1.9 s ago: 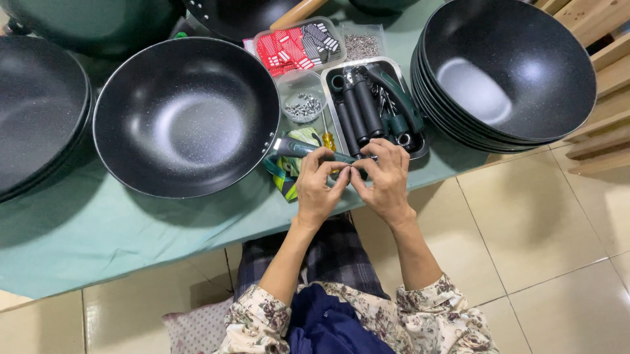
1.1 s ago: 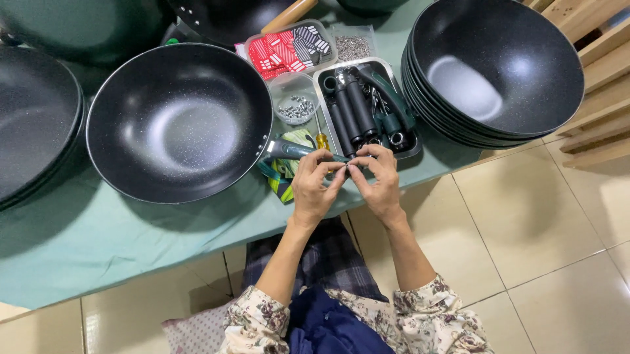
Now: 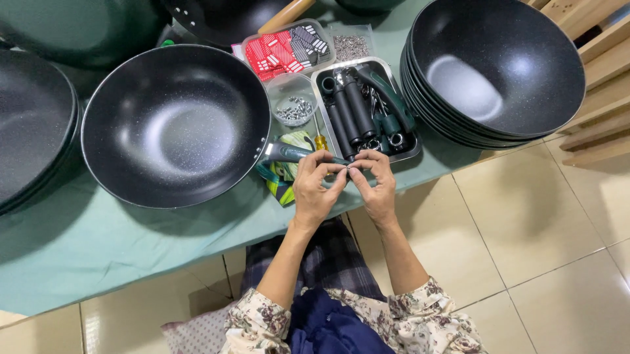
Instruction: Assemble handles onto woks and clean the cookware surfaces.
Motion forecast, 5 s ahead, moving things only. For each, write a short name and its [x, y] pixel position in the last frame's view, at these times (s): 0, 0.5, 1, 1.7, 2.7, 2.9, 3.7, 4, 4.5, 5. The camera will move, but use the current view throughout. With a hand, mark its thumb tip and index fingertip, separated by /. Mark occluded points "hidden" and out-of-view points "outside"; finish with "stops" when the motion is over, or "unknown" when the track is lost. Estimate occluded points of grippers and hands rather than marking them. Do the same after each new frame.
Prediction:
black-and-white hang tag with chain: hidden hidden hidden hidden hidden [344, 181] [332, 186] stops
left hand: [344, 170]/[342, 167] [344, 170]/[342, 167] [344, 170]/[342, 167] [345, 171]/[343, 168] [342, 169]/[341, 167] [342, 170]/[340, 168] [320, 174]/[321, 170] [310, 180]/[312, 175] [266, 183]/[264, 175] [264, 187]/[261, 179]
right hand: [352, 169]/[351, 166] [351, 168]/[351, 165] [351, 167]/[351, 165] [350, 166]/[351, 166] [354, 168]/[352, 169] [354, 170]/[352, 171] [354, 170]/[348, 161] [354, 168]/[348, 160] [301, 193]/[293, 188] [288, 174]/[283, 177]

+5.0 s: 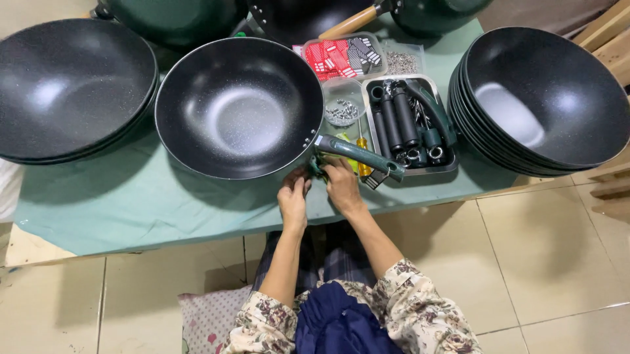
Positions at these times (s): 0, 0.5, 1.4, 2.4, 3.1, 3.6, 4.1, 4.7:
green wok with black interior and dark green handle: [239, 108] [239, 108] [240, 110] [243, 110] [241, 116] [244, 129] [255, 143] [269, 159]
green patterned cloth: [330, 159] [370, 150] [365, 162] [333, 184] [316, 233] [263, 169] [254, 200] [257, 136]
black-and-white hang tag with chain: [375, 180] [375, 180] [375, 180] hidden hidden [189, 313] [95, 281] [74, 222]
left hand: [302, 177]/[301, 169] [320, 161]/[322, 154] [317, 148]/[332, 151] [307, 166]/[314, 171] [269, 188]/[268, 188] [197, 215]/[210, 200] [168, 200]/[166, 187] [160, 188]/[158, 171]
right hand: [329, 167]/[323, 170] [381, 170]/[381, 153] [368, 159]/[362, 145] [319, 173]/[316, 166] [303, 236]/[294, 212] [254, 164]/[249, 137] [252, 211]/[257, 200] [254, 164]/[252, 137]

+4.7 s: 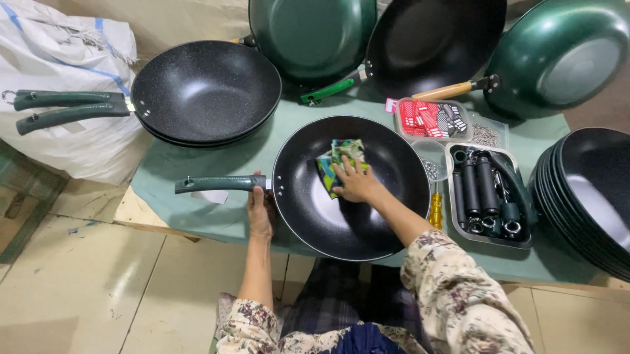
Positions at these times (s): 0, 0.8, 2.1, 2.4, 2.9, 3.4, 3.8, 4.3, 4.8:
green patterned cloth: [341, 165] [322, 164] [305, 164] [369, 125] [317, 212] [360, 160] [344, 220] [280, 157] [374, 120]
right hand: [331, 189]/[334, 165] [312, 196]/[314, 167] [301, 190]/[295, 167] [373, 147]/[364, 133] [308, 228]/[307, 221] [339, 181]/[351, 163] [347, 237]/[350, 235] [271, 175]/[267, 155] [372, 151]/[366, 125]

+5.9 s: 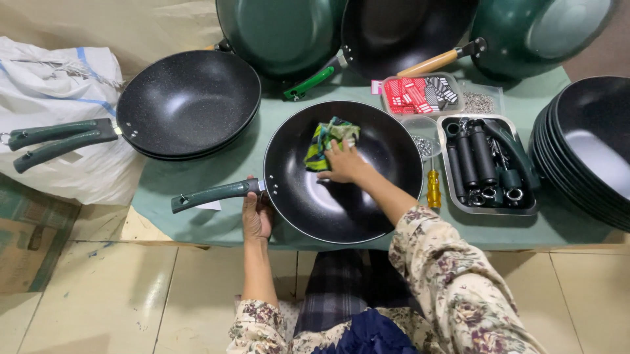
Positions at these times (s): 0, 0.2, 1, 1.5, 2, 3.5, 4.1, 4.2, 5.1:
green wok with black interior and dark green handle: [344, 172] [343, 173] [342, 175] [340, 177] [321, 118] [328, 188] [325, 181] stops
green patterned cloth: [331, 144] [301, 178] [369, 118] [359, 121] [360, 56] [300, 219] [294, 136] [280, 156] [367, 132]
black-and-white hang tag with chain: [210, 206] [209, 206] [209, 207] [203, 205] [158, 197] [184, 200] [185, 206] [184, 207] [187, 201]
left hand: [254, 193]/[251, 179] [253, 193]/[250, 179] [252, 194]/[250, 180] [250, 191]/[247, 179] [228, 156]/[232, 152] [230, 196]/[244, 185] [226, 194]/[241, 184] stops
right hand: [314, 176]/[325, 151] [290, 213]/[302, 192] [373, 131]/[375, 126] [367, 112]/[364, 103] [374, 48]/[371, 35] [283, 248]/[276, 226] [280, 130]/[281, 129] [263, 156]/[266, 154] [370, 117]/[368, 119]

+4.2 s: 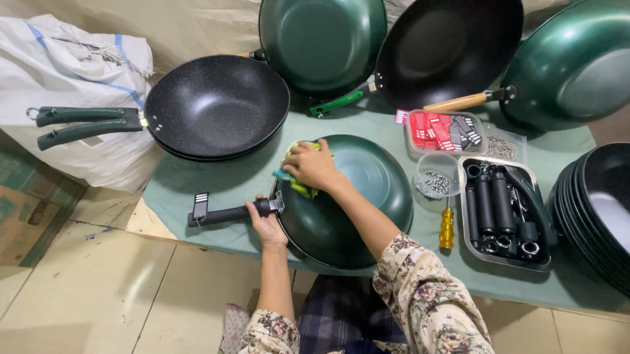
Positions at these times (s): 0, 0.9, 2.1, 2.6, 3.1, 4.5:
green patterned cloth: [301, 169] [391, 158] [369, 166] [303, 205] [393, 207] [230, 222]
black-and-white hang tag with chain: [200, 206] [200, 203] [199, 206] [199, 206] [201, 205] [174, 229]
left hand: [244, 201]/[261, 193] [246, 197]/[262, 189] [246, 197]/[260, 193] [241, 198]/[257, 193] [244, 199]/[258, 193] [264, 201]/[268, 189]
right hand: [284, 167]/[287, 165] [397, 144]/[393, 146] [361, 162]/[356, 148] [292, 220]/[286, 207] [398, 206]/[391, 187] [229, 222]/[219, 222]

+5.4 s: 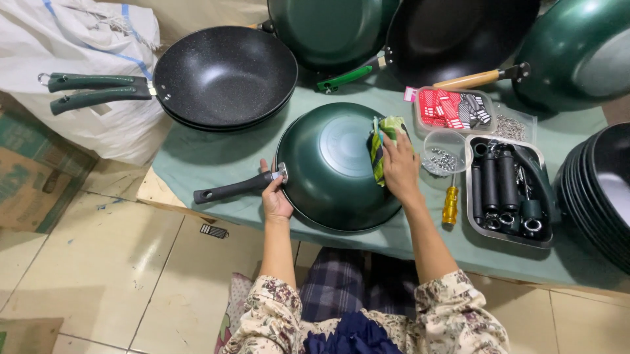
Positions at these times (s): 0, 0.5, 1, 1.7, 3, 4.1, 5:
green patterned cloth: [388, 147] [349, 159] [355, 154] [364, 151] stops
black-and-white hang tag with chain: [214, 231] [214, 231] [214, 231] [214, 231] hidden [366, 201] [277, 199]
left hand: [281, 173]/[264, 156] [281, 175]/[277, 164] [293, 178]/[288, 178] [232, 238]/[234, 232] [247, 258]/[251, 264] [355, 176]/[356, 172] [260, 176]/[260, 159]
right hand: [386, 149]/[380, 132] [341, 162]/[336, 148] [350, 156]/[343, 142] [277, 196]/[266, 197] [302, 189]/[293, 187] [363, 185]/[361, 170] [277, 180]/[263, 171]

